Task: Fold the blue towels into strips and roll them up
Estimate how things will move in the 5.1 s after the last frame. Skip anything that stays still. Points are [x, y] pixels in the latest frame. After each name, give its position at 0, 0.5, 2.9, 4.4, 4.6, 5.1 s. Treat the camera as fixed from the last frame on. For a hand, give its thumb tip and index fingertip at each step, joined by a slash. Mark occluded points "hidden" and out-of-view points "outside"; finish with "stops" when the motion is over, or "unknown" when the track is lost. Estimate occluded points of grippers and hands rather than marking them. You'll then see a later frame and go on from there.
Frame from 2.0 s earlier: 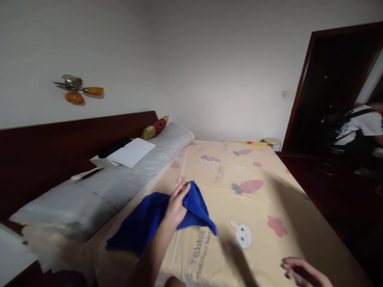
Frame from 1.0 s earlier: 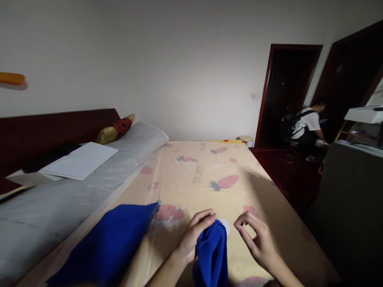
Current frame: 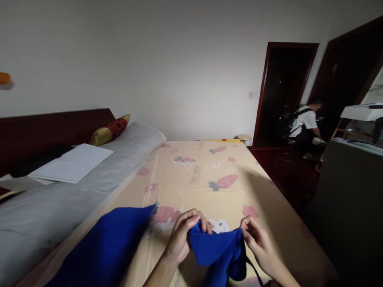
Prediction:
blue towel: [220, 254] [228, 263] [230, 259] [218, 237] stops
left hand: [200, 217]/[201, 230] [188, 251]/[192, 238] unknown
right hand: [243, 228]/[243, 236] [264, 254]/[265, 247] [310, 223]/[311, 225] unknown

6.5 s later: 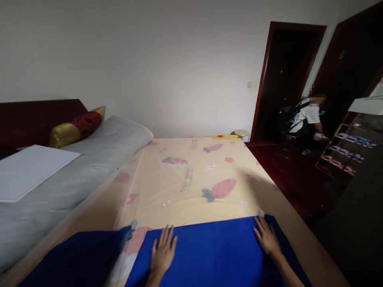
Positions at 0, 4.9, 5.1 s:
blue towel: [215, 255] [243, 246] [238, 249]
left hand: [178, 239]/[175, 227] [188, 192]/[185, 188] [141, 223]/[138, 210]

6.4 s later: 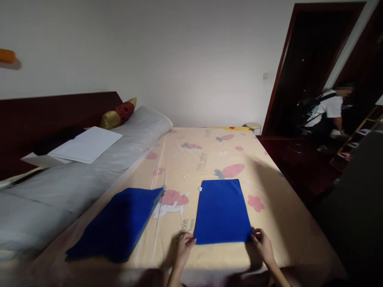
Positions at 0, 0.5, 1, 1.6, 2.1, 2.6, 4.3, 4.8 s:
blue towel: [222, 211] [222, 214] [222, 222] stops
left hand: [198, 238]/[193, 239] [194, 241]/[189, 244] [185, 252]/[181, 256] [212, 243]/[211, 228] [219, 240]/[222, 225] [209, 240]/[209, 226] unknown
right hand: [251, 233]/[253, 232] [255, 239]/[255, 239] [261, 250]/[262, 253] [230, 245]/[232, 230] [222, 241]/[221, 226] [229, 242]/[230, 226] unknown

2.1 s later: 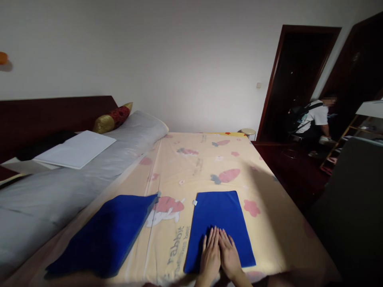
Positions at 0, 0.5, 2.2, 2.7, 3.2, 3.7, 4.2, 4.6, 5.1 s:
left hand: [216, 247]/[219, 231] [206, 248]/[206, 233] unknown
right hand: [220, 248]/[218, 233] [226, 249]/[227, 232] unknown

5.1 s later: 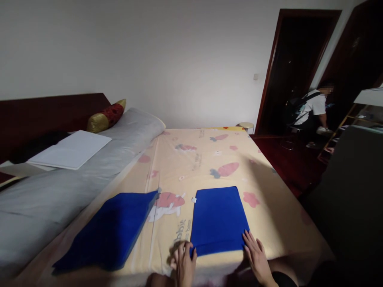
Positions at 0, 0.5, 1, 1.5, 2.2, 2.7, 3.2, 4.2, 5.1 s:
left hand: [191, 250]/[193, 247] [215, 259]/[220, 245] [190, 260]/[197, 248] [188, 258]/[195, 254] [213, 248]/[214, 241] [213, 247]/[218, 237] [215, 254]/[220, 239] [189, 259]/[196, 246] [189, 250]/[194, 246]
right hand: [246, 249]/[243, 235] [243, 253]/[235, 243] [251, 250]/[248, 240] [251, 246]/[250, 246] [232, 242]/[232, 240] [230, 247]/[223, 241] [226, 253]/[221, 239] [248, 251]/[246, 237] [240, 257]/[235, 246]

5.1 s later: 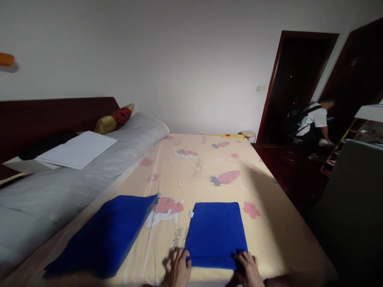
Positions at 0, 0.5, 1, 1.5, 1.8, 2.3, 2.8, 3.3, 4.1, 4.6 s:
left hand: [185, 261]/[190, 257] [186, 260]/[191, 253] [193, 261]/[198, 245] [196, 254]/[197, 239] [190, 264]/[195, 252] [188, 251]/[194, 242] [200, 253]/[205, 238] [203, 248]/[205, 234] [194, 246]/[198, 233] [196, 244]/[197, 231]
right hand: [238, 272]/[233, 260] [246, 252]/[243, 247] [238, 255]/[236, 242] [237, 250]/[237, 236] [244, 261]/[242, 249] [245, 248]/[242, 247] [231, 247]/[229, 235] [230, 244]/[229, 232] [231, 241]/[232, 228] [232, 239]/[233, 227]

